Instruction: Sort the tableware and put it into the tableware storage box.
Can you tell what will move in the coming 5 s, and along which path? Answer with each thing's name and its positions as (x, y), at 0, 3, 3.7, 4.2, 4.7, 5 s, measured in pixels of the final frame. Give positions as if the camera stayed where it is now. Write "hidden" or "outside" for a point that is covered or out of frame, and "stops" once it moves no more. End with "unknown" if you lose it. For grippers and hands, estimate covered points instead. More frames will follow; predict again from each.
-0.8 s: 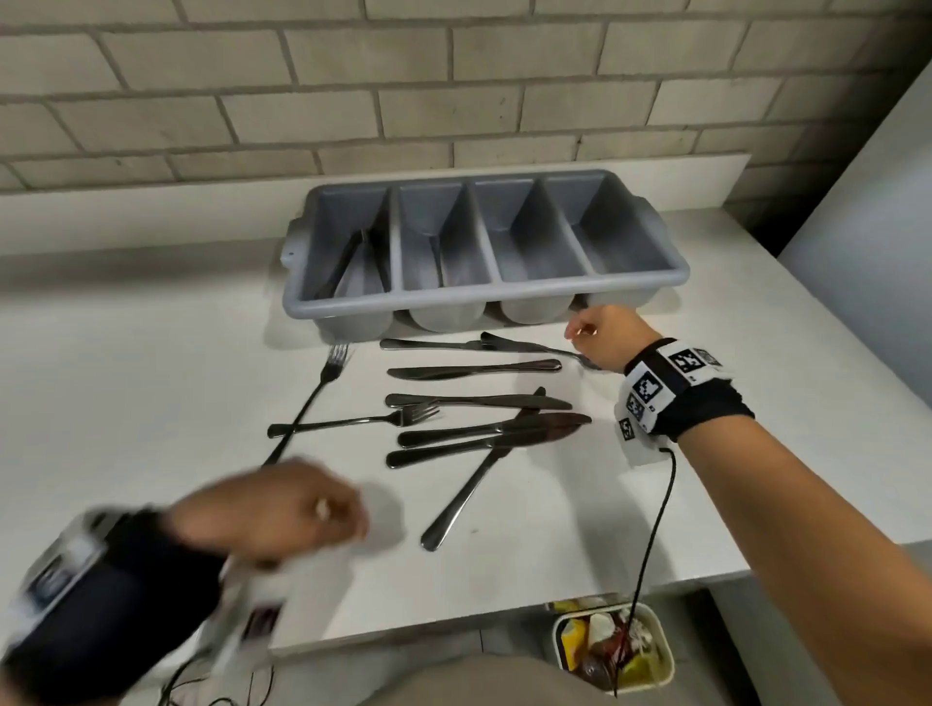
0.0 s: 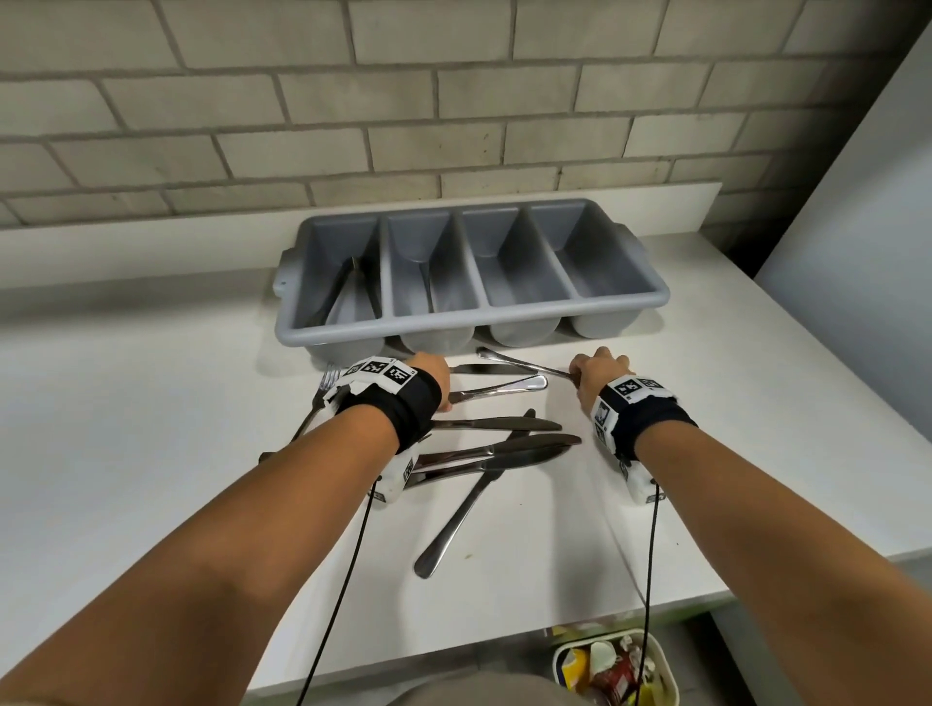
steel table knife: (469, 370) (469, 370) (456, 371) (457, 378) (473, 371) (479, 351)
steel table knife: (473, 393) (496, 281) stops
steel table knife: (478, 424) (478, 424) (478, 424) (475, 405) (487, 394) (503, 347)
steel fork: (539, 368) (425, 286) stops

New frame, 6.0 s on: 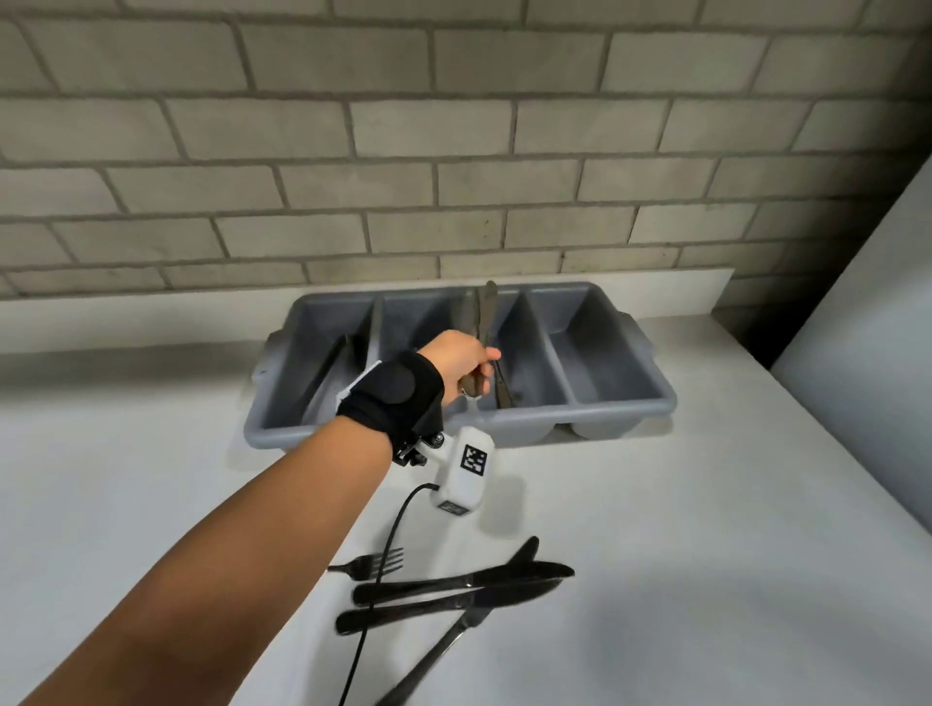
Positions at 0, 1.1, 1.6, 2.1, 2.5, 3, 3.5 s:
steel table knife: (466, 581) (466, 581) (466, 581) (453, 569) (417, 518) (421, 531) (440, 502)
steel table knife: (451, 603) (451, 603) (451, 603) (451, 603) (446, 588) (443, 582) (447, 527)

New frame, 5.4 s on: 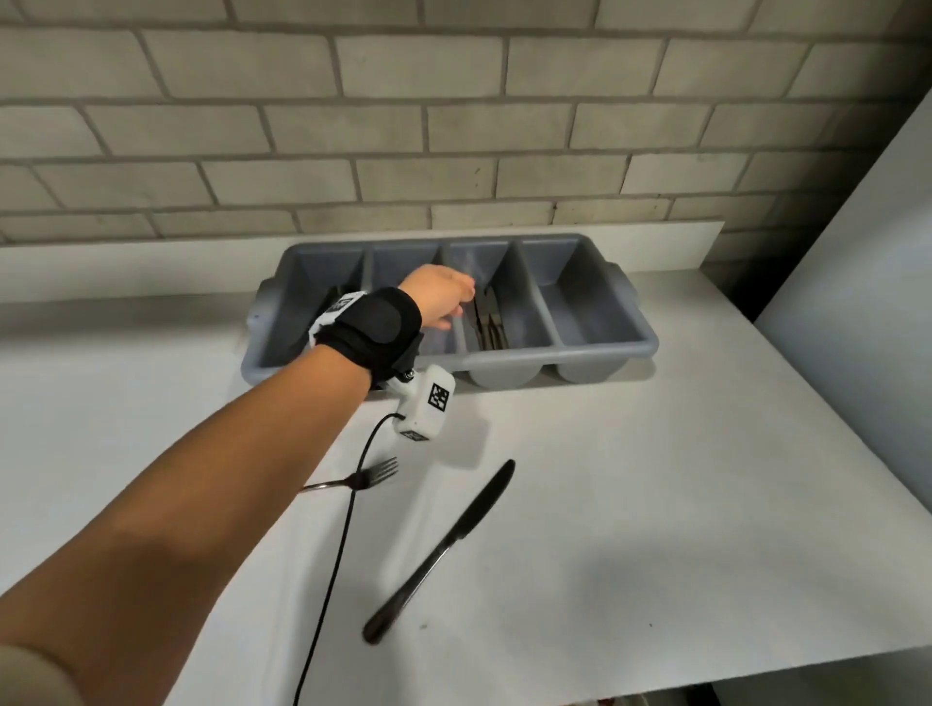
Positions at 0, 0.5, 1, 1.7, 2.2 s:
steel table knife: (446, 544) (446, 544) (443, 549) (458, 507) (527, 286)
steel fork: (320, 486) (320, 486) (321, 484) (370, 452) (367, 297)

